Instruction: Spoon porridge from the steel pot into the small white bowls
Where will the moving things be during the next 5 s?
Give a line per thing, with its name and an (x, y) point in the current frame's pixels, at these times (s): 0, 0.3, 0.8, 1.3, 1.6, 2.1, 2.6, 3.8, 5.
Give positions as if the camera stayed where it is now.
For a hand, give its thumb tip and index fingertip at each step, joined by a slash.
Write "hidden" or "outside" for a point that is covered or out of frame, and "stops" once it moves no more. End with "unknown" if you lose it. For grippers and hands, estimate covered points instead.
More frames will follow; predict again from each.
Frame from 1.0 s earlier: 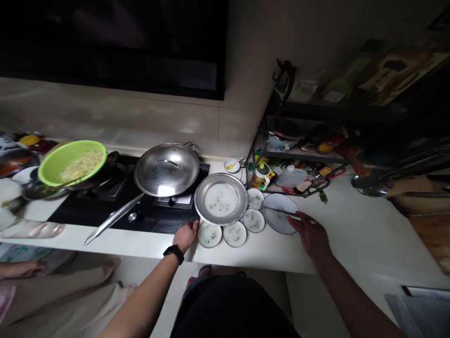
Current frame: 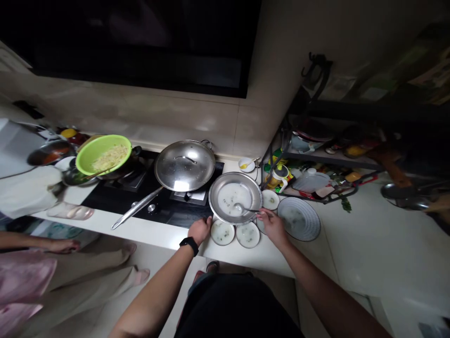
long-handled metal spoon: (251, 210) (249, 212) (300, 216) (303, 216) (257, 205) (246, 211) (295, 213) (254, 211) (284, 213)
right hand: (261, 210)/(259, 210) (265, 209)/(265, 212) (329, 224)/(328, 226) (311, 240)/(305, 233) (267, 215)/(262, 212) (262, 208)/(261, 210) (323, 220)/(322, 223) (266, 208)/(265, 210) (295, 232)/(289, 226)

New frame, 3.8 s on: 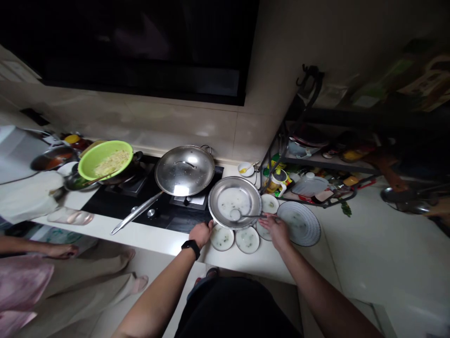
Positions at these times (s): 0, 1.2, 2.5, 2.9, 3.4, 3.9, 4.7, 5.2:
long-handled metal spoon: (253, 216) (284, 218) (309, 224) (313, 227) (255, 211) (257, 214) (306, 224) (254, 208)
right hand: (266, 212)/(265, 215) (294, 237)/(288, 231) (339, 234)/(337, 236) (326, 247)/(319, 241) (264, 214)/(261, 213) (277, 216)/(278, 218) (318, 249)/(311, 242) (261, 213)/(257, 212)

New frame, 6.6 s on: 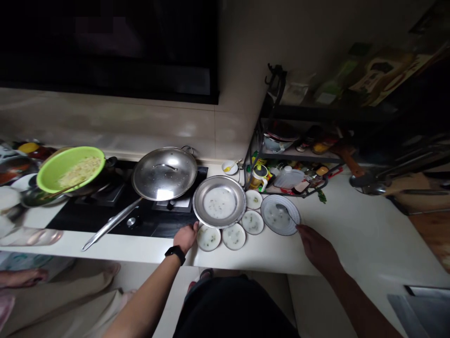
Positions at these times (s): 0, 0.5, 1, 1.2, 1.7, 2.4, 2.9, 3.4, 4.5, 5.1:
long-handled metal spoon: (290, 216) (238, 198) (222, 203) (224, 208) (267, 209) (265, 208) (240, 209) (236, 210) (269, 212) (227, 191)
right hand: (301, 234)/(295, 228) (245, 201)/(242, 199) (232, 197)/(232, 199) (236, 202)/(237, 205) (291, 212)/(290, 215) (279, 225)/(271, 219) (246, 206)/(245, 206) (252, 207)/(252, 209) (281, 222)/(273, 219) (233, 191)/(232, 190)

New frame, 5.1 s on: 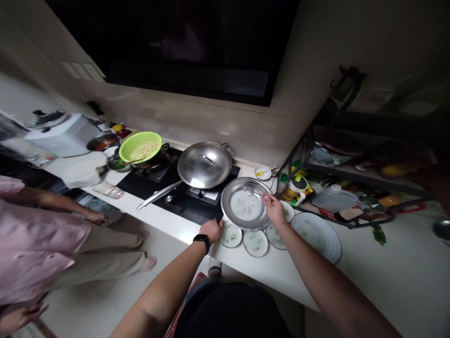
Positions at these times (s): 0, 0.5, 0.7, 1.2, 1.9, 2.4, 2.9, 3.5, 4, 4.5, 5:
long-handled metal spoon: (257, 194) (253, 213) (264, 215) (338, 242) (273, 210) (263, 222) (296, 221) (317, 230) (261, 200) (268, 200) (271, 203)
left hand: (223, 219)/(218, 225) (222, 219)/(218, 225) (222, 219)/(218, 225) (222, 218)/(217, 226) (223, 218)/(218, 226) (222, 218)/(218, 225) (223, 218)/(217, 226) (223, 218)/(217, 226) (223, 211)/(222, 217) (228, 205)/(226, 207) (228, 210)/(230, 213)
right hand: (264, 195)/(262, 195) (268, 209)/(268, 212) (284, 215)/(284, 217) (376, 256)/(368, 255) (285, 221)/(277, 217) (278, 219)/(278, 222) (322, 229)/(322, 232) (329, 255)/(319, 245) (271, 205)/(267, 202) (277, 206)/(272, 202) (280, 210)/(274, 205)

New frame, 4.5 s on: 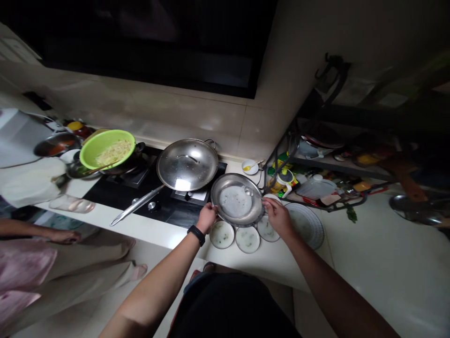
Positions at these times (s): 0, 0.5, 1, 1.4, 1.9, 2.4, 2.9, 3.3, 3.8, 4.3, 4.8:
steel pot with porridge: (237, 199) (237, 203) (235, 203) (235, 198) (235, 193) (240, 194) (240, 194) (241, 195) stops
long-handled metal spoon: (257, 197) (261, 200) (261, 200) (260, 199) (265, 207) (287, 212) (323, 235) (318, 231) (277, 210) (292, 220) (332, 241)
right hand: (267, 202)/(261, 199) (270, 206)/(264, 201) (271, 206)/(265, 202) (274, 205)/(269, 202) (284, 206)/(283, 208) (309, 215)/(306, 217) (358, 248)/(352, 249) (331, 256)/(319, 246) (289, 215)/(284, 212) (319, 226)/(314, 226) (360, 253)/(353, 251)

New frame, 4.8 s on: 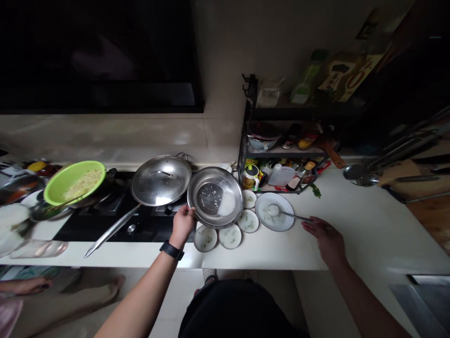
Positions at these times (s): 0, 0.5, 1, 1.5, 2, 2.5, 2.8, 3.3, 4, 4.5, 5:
long-handled metal spoon: (293, 216) (251, 202) (244, 208) (268, 208) (296, 216) (265, 206) (243, 200) (245, 207) (291, 212) (282, 206) (242, 201)
right hand: (311, 218)/(309, 219) (265, 214)/(261, 210) (259, 202)/(259, 204) (289, 207)/(288, 208) (313, 220)/(309, 220) (279, 220)/(272, 216) (253, 207)/(249, 205) (262, 203)/(261, 205) (317, 216)/(316, 219) (295, 221)/(289, 217) (252, 202)/(250, 202)

